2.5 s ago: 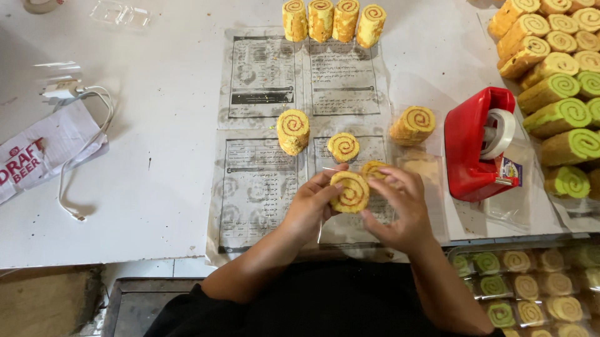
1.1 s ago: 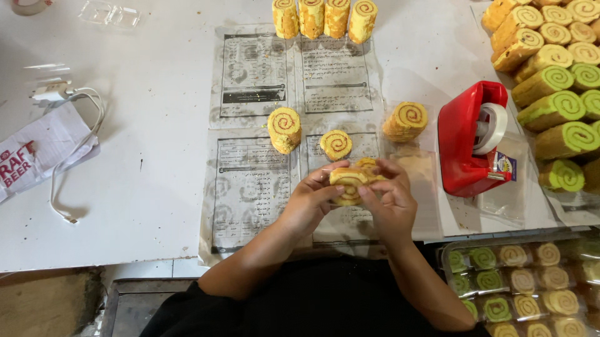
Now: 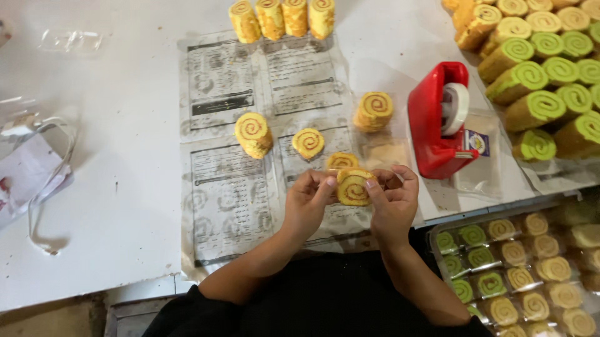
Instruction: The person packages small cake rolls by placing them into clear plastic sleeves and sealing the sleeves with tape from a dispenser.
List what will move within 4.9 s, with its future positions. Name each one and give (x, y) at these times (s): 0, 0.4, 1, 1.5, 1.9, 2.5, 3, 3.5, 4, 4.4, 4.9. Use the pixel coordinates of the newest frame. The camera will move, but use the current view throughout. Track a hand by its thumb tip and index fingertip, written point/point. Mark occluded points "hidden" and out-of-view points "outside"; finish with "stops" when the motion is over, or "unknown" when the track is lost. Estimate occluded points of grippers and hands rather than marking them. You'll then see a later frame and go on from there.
yellow cake roll slice: (354, 187) (395, 187) (398, 179) (388, 197) (369, 202) (332, 233) (337, 166) (340, 156) stops
clear plastic sleeve: (354, 184) (393, 185) (396, 180) (385, 198) (369, 203) (335, 235) (338, 166) (342, 156) stops
clear plastic sleeve: hidden hidden hidden hidden hidden hidden hidden hidden (386, 180) (328, 190) (249, 194)
left hand: (329, 178)/(329, 184) (383, 184)/(364, 162) (387, 178)/(369, 158) (379, 193)/(369, 167) (369, 200)/(359, 169) (334, 233)/(340, 202) (326, 164)/(313, 150) (333, 166)/(323, 157) (309, 162)/(304, 157) (336, 203)/(333, 179) (238, 172)/(254, 160)
right hand: (370, 179)/(397, 167) (423, 177)/(431, 171) (455, 167)/(457, 175) (402, 209)/(406, 205) (377, 198)/(391, 198) (352, 240)/(352, 232) (351, 166)/(365, 157) (352, 170)/(368, 152) (386, 176)/(388, 173) (330, 203)/(331, 182) (314, 148)/(303, 135)

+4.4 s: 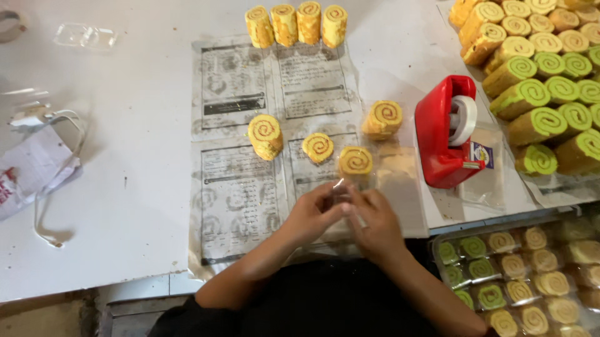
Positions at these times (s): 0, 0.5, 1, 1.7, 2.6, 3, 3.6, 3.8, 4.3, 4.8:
yellow cake roll slice: (318, 147) (313, 145) (299, 177) (316, 200) (328, 195) (326, 191) (337, 202) (339, 201) (347, 196) (347, 199)
clear plastic sleeve: (345, 195) (265, 195) (273, 196) (318, 190) (331, 192) (331, 185) (336, 198) (339, 196) (346, 194) (347, 197)
left hand: (353, 208)/(349, 184) (256, 173)/(270, 163) (262, 171)/(276, 162) (306, 192)/(315, 178) (330, 197)/(324, 165) (325, 194)/(320, 164) (335, 198)/(344, 181) (328, 186)/(347, 180) (340, 191)/(335, 187) (338, 190)/(334, 189)
right hand: (346, 207)/(349, 187) (328, 154)/(316, 141) (300, 204)/(303, 156) (330, 179)/(328, 171) (330, 213)/(368, 171) (334, 231)/(338, 227) (339, 202)/(348, 202) (341, 200)/(352, 199) (347, 196)/(361, 196) (353, 221)/(357, 185)

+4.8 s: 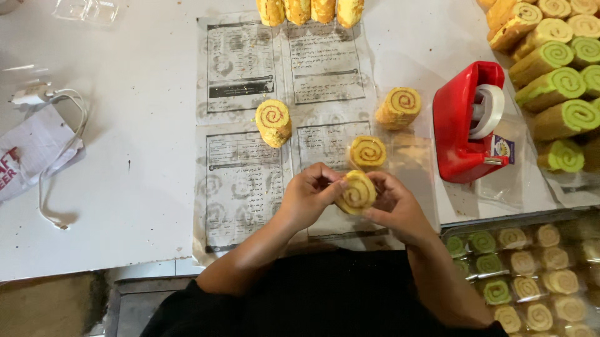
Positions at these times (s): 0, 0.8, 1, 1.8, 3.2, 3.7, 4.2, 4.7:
yellow cake roll slice: (356, 192) (394, 190) (400, 189) (414, 187) (394, 197) (387, 198) (382, 200) (380, 199)
clear plastic sleeve: (356, 190) (395, 187) (401, 184) (415, 186) (396, 194) (387, 195) (382, 197) (380, 195)
left hand: (348, 183)/(343, 182) (392, 188)/(377, 163) (399, 188)/(386, 159) (412, 187)/(399, 159) (393, 197)/(380, 166) (385, 202)/(370, 165) (379, 204)/(365, 165) (378, 202)/(364, 165)
right hand: (361, 216)/(367, 177) (393, 195)/(405, 186) (500, 167)/(504, 161) (481, 176)/(482, 183) (456, 206)/(466, 193) (399, 206)/(424, 174) (397, 199)/(420, 169) (394, 201)/(420, 164)

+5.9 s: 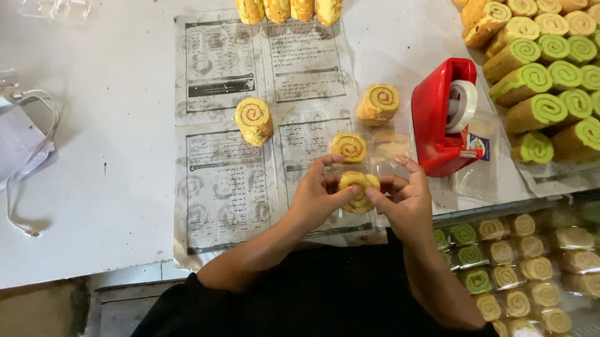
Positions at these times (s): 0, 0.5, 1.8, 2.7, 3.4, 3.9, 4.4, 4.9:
yellow cake roll slice: (358, 192) (356, 191) (335, 150) (351, 148) (340, 114) stops
stack of wrapped cake slices: (347, 155) (347, 155) (347, 155) (347, 155) (337, 126) stops
clear plastic sleeve: (358, 192) (356, 193) (336, 152) (351, 149) (340, 115) stops
clear plastic sleeve: hidden hidden hidden hidden hidden (382, 162) (279, 171) (215, 188)
left hand: (357, 191)/(342, 159) (356, 191)/(342, 159) (329, 149)/(311, 112) (337, 142)/(318, 124) (328, 113)/(323, 103) (314, 119)/(308, 103) (276, 165)/(282, 154) (212, 178)/(219, 158)
right hand: (369, 192)/(397, 158) (372, 201)/(373, 204) (354, 150)/(350, 144) (373, 164)/(383, 156) (341, 136)/(360, 120) (386, 174)/(388, 169) (288, 166)/(277, 149) (244, 134)/(249, 96)

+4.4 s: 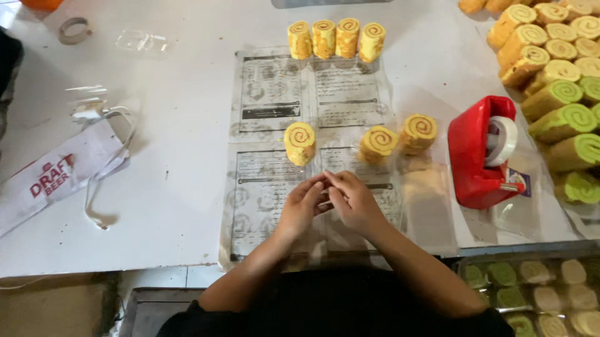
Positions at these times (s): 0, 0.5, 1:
clear plastic sleeve: (323, 190) (262, 202) (278, 198)
left hand: (321, 185)/(326, 175) (261, 192)/(268, 175) (276, 187)/(281, 169)
right hand: (333, 186)/(324, 170) (292, 155)/(300, 121) (298, 159)/(310, 122)

